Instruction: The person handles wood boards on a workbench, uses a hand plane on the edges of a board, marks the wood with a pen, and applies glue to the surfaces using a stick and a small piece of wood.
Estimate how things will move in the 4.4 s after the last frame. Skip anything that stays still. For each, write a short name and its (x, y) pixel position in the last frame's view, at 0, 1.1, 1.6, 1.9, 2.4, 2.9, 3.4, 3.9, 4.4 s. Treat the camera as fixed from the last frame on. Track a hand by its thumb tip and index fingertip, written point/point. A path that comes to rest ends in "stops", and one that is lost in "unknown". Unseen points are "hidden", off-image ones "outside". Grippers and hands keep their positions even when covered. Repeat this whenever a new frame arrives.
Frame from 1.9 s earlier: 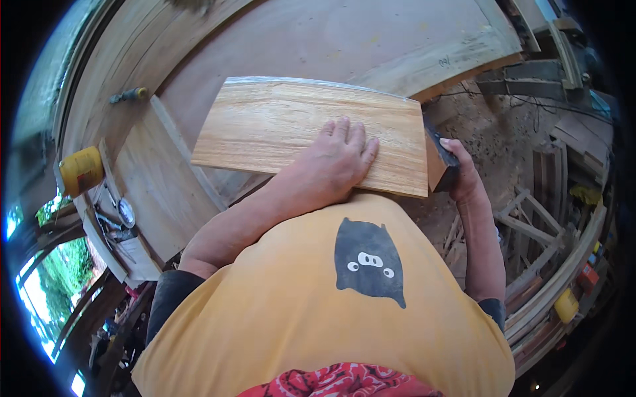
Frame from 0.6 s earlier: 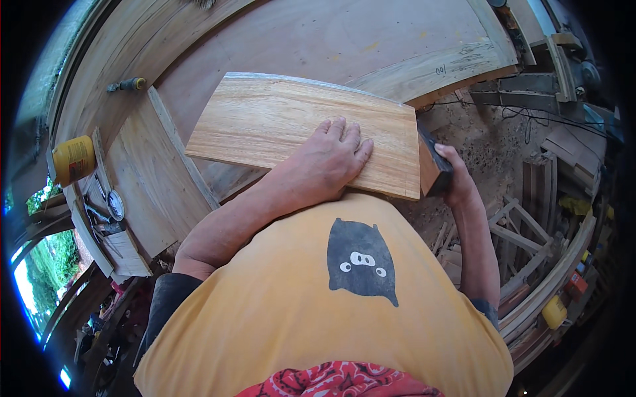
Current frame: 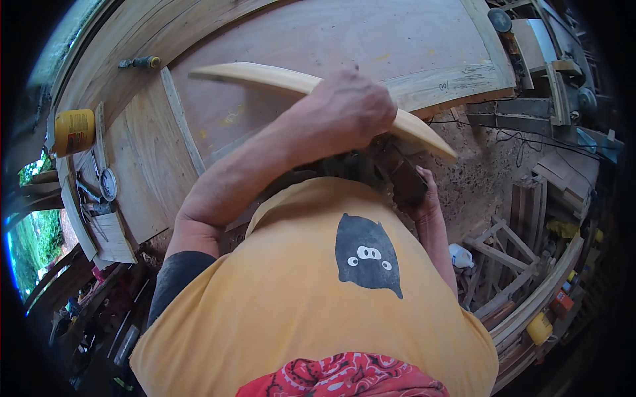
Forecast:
wooden board with pale grey edge: (316, 91) (351, 51) (341, 51) (318, 76) (319, 89) (331, 130) (335, 135) (332, 134) (330, 132)
black wooden hand plane: (400, 174) (404, 191) (396, 186) (389, 181) (384, 182) (427, 181) (417, 181) (421, 177) (423, 200)
left hand: (374, 116)/(368, 111) (411, 31)/(387, 16) (409, 49)/(397, 29) (391, 104)/(385, 83) (380, 128)/(376, 112) (334, 165)/(363, 140) (334, 172)/(368, 142) unknown
right hand: (422, 163)/(401, 163) (423, 187)/(403, 185) (414, 185)/(396, 182) (406, 176)/(386, 176) (402, 179)/(383, 177) (447, 176)/(420, 168) (429, 166)/(404, 166) (433, 163)/(406, 165) (437, 179)/(410, 182)

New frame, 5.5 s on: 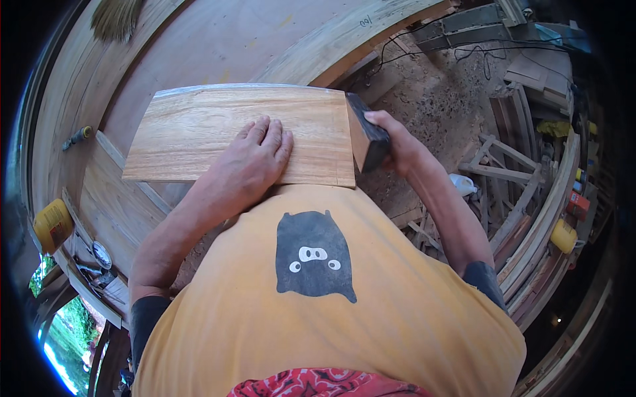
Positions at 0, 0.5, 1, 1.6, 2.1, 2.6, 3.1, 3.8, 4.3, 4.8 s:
wooden board with pale grey edge: (241, 133) (244, 136) (247, 135) (246, 137) (246, 140) (228, 137) (188, 117) (189, 120) (195, 110) (197, 110)
black wooden hand plane: (367, 132) (372, 158) (359, 108) (361, 114) (360, 118) (393, 110) outside (310, 10) (239, 154) (253, 115)
right hand: (370, 110)/(351, 125) (372, 124)/(349, 136) (359, 87)/(343, 98) (363, 90)/(350, 103) (363, 95)/(341, 104) (409, 96)/(382, 101) outside (310, 16)/(337, 11) (267, 176)/(275, 148) (270, 132)/(294, 105)

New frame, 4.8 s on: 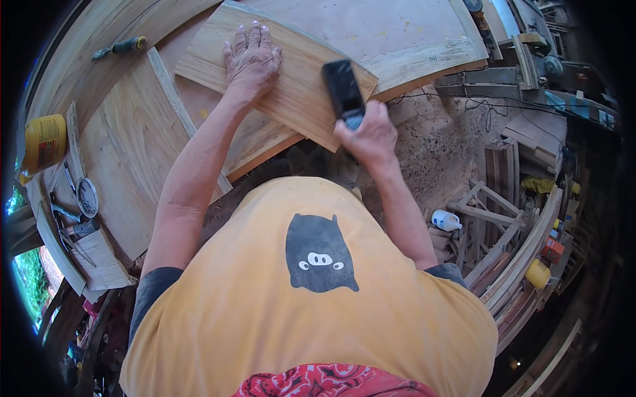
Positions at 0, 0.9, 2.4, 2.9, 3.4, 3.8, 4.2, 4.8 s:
wooden board with pale grey edge: (276, 72) (280, 71) (280, 66) (269, 67) (278, 71) (314, 60) (311, 73) (285, 74)
black wooden hand plane: (345, 94) (371, 67) (432, 34) (429, 30) stops
left hand: (276, 44)/(262, 22) (280, 40)/(268, 18) (410, 150)/(410, 132) (355, 120)/(368, 87) (244, 71)/(217, 51) (232, 70)/(204, 68) (288, 141)/(297, 147) (311, 155)/(300, 144)
right hand: (344, 117)/(370, 102) (365, 89)/(391, 81) (426, 34)/(443, 41) (385, 56)/(398, 42) (348, 113)/(343, 122) (392, 83)/(391, 83) (355, 6)/outside (301, 52)/(318, 27)

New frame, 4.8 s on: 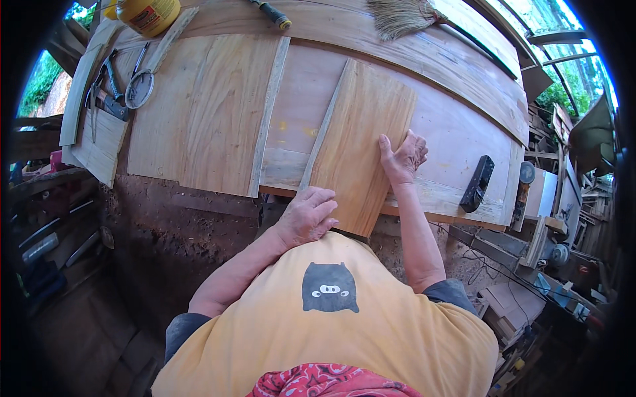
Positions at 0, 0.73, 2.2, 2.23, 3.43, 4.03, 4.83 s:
wooden board with pale grey edge: (360, 147) (318, 118) (312, 122) (311, 121) (310, 120) (313, 114) (309, 119)
left hand: (335, 220)/(333, 206) (319, 194)/(329, 169) (330, 193)/(343, 171) (329, 192)/(341, 170) (316, 195)/(325, 160) (324, 202)/(326, 167) (324, 192)/(326, 159)
right hand: (382, 138)/(406, 129) (341, 108)/(369, 96) (348, 86)/(375, 78) (348, 87)/(376, 79) (302, 76)/(309, 51) (295, 79)/(306, 50) (314, 63)/(327, 39)

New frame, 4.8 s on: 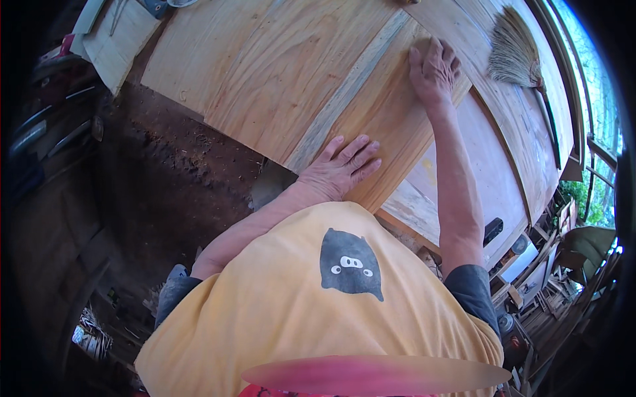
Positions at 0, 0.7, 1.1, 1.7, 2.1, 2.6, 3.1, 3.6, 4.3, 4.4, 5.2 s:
black pen: outside outside outside outside outside outside outside outside outside outside (437, 129)
left hand: (357, 186)/(375, 155) (337, 197)/(361, 171) (360, 170)/(369, 136) (427, 71)/(414, 26) (422, 61)/(408, 20) (430, 76)/(428, 37) (400, 74)/(399, 35) (266, 2)/outside outside outside (357, 93)/(355, 62)
right hand: (410, 50)/(437, 35) (479, 230)/(490, 248) (447, 189)/(470, 195) (421, 194)/(444, 195) (420, 194)/(444, 194) (420, 194)/(445, 195) (422, 192)/(446, 194) (427, 197)/(448, 197) (432, 196)/(452, 197) (431, 195)/(451, 196) (411, 110)/(401, 109)

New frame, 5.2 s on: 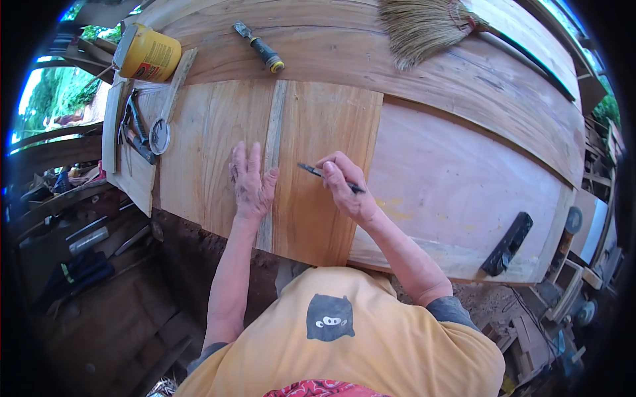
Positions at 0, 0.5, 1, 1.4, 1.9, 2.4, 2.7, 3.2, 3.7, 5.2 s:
black pen: (331, 178) (344, 134) (351, 138) (341, 130) (333, 155) (391, 211) (367, 268) (424, 204) (401, 107) (356, 302)
left hand: (285, 172)/(270, 150) (280, 167)/(247, 141) unknown
right hand: (323, 166)/(320, 168) (318, 176)/(319, 156) (316, 177)/(320, 175) (317, 172)/(315, 157) (330, 159)/(325, 141) (404, 185)/(411, 171) (382, 262)/(400, 234) (412, 167)/(404, 161) (388, 92)/(390, 89) (363, 274)/(367, 269)

